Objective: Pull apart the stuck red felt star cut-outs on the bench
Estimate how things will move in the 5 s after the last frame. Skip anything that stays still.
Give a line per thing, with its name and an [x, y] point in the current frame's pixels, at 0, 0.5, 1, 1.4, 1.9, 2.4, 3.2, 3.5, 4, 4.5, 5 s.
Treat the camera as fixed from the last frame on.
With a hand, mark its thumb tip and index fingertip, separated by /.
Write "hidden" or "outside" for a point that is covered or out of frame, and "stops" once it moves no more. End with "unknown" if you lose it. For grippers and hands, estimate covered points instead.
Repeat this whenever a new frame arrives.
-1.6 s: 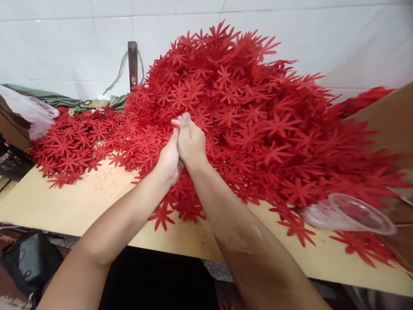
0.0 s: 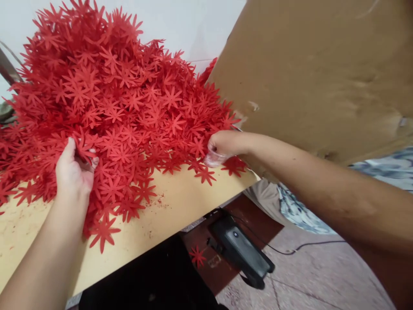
stack of red felt stars: [85, 145] [93, 153] [104, 153] [113, 148] [120, 148] [114, 148] [112, 149] [116, 150] [116, 148] [117, 148] [112, 155]
left hand: [72, 139]/[79, 142] [82, 139]/[88, 145] [96, 144]/[107, 144] [103, 145]/[110, 145] [126, 156]/[122, 143] [114, 145]/[116, 159] [105, 141]/[115, 163] [106, 148]/[114, 167] [108, 147]/[115, 156] [121, 153]/[116, 147] [90, 147]/[89, 147]
right hand: [213, 163]/[218, 162] [220, 132]/[220, 147] [101, 159]/[102, 162] [115, 145]/[120, 153] [119, 133]/[121, 150] [110, 154]/[115, 152] [109, 151]/[111, 149] [112, 145]/[119, 151] [113, 143]/[129, 155] [113, 144]/[125, 154] [107, 157]/[118, 162]

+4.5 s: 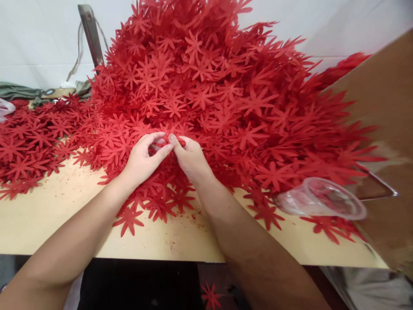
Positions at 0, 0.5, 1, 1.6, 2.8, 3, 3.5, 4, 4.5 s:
stack of red felt stars: [168, 139] [160, 145] [170, 140] [166, 144] [167, 144] [162, 145] [165, 139] [162, 146] [171, 147]
left hand: [171, 146]/[167, 137] [141, 130]/[140, 130] [171, 144]/[167, 140] [170, 141]/[165, 142] [172, 145]/[169, 138] [158, 136]/[158, 140] [157, 136]/[154, 126] [142, 127]/[140, 136] [176, 143]/[168, 150]
right hand: [168, 134]/[173, 148] [155, 145]/[164, 154] [167, 132]/[179, 151] [160, 138]/[168, 153] [161, 138]/[172, 154] [156, 146]/[160, 150] [163, 136]/[169, 152] [157, 145]/[162, 151] [160, 137]/[169, 154]

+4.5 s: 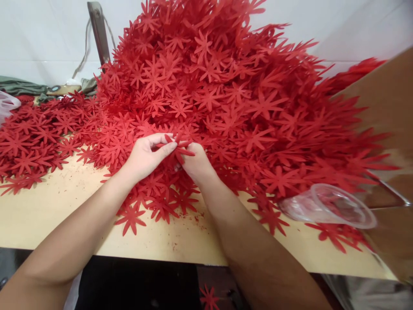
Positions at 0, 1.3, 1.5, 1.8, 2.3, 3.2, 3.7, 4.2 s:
stack of red felt stars: [177, 146] [169, 141] [172, 146] [177, 141] [169, 137] [170, 140] [163, 133] [163, 135]
left hand: [183, 142]/[174, 150] [170, 136]/[165, 149] [153, 124]/[147, 135] [152, 123]/[145, 130] [171, 133]/[158, 142] [169, 136]/[161, 142] [161, 127]/[149, 136] [165, 131]/[155, 139]
right hand: [166, 136]/[174, 154] [168, 142]/[168, 150] [167, 142]/[171, 148] [169, 144]/[174, 140] [174, 132]/[180, 146] [171, 142]/[172, 147] [182, 131]/[188, 141] [192, 128]/[188, 133]

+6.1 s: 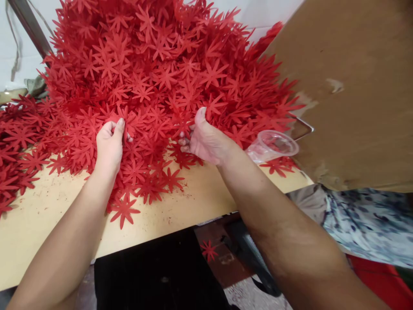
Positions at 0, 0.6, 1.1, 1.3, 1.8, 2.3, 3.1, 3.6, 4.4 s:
small clump of red felt stars: [185, 129] [164, 131] [162, 136] [159, 138] hidden hidden hidden hidden hidden
thick clump of red felt stars: hidden hidden hidden hidden [171, 132] [134, 127] [157, 120] [158, 124] [161, 123]
left hand: [124, 117]/[122, 134] [155, 131]/[147, 140] [160, 139]/[156, 143] [156, 136]/[151, 144] [132, 127]/[129, 131] [135, 126]/[126, 141] [141, 135]/[138, 131] [141, 129]/[133, 139] [145, 136]/[141, 135]
right hand: [191, 107]/[181, 131] [169, 128]/[184, 142] [156, 137]/[165, 148] [152, 136]/[165, 150] [164, 135]/[162, 132] [121, 128]/[136, 135] [156, 112]/[163, 120] [151, 127]/[151, 119] [150, 120]/[158, 123]

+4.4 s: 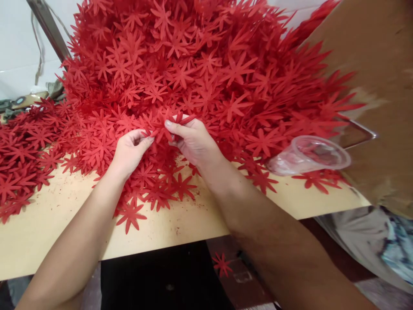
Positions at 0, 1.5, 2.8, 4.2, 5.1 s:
thick clump of red felt stars: [173, 126] [166, 131] [161, 135] [169, 129] [163, 130]
left hand: [154, 138]/[150, 137] [158, 131]/[146, 147] [145, 140]/[143, 145] [136, 128]/[134, 142] [143, 125]/[134, 123]
right hand: [160, 122]/[169, 125] [147, 136]/[157, 132] [147, 139]/[154, 139] [157, 124]/[165, 128] [155, 131]/[157, 134]

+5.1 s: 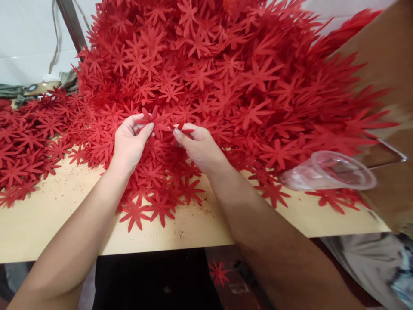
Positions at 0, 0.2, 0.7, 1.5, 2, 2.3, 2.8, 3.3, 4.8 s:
thick clump of red felt stars: [177, 129] [176, 127] [177, 130] [163, 122] [170, 130] [171, 128] [163, 124] [163, 129] [178, 137]
left hand: [156, 122]/[147, 119] [163, 124]/[156, 126] [176, 132]/[168, 140] [154, 130]/[152, 134] [165, 135]/[160, 135] [160, 128]/[147, 141] [152, 126]/[156, 128] [151, 133]/[144, 144] [174, 162]/[165, 156]
right hand: [168, 129]/[169, 132] [171, 125]/[176, 130] [165, 123]/[174, 142] [172, 128]/[172, 115] [172, 125]/[174, 128] [173, 121]/[181, 129] [168, 122]/[170, 141] [172, 126]/[171, 132] [168, 137]/[175, 145]

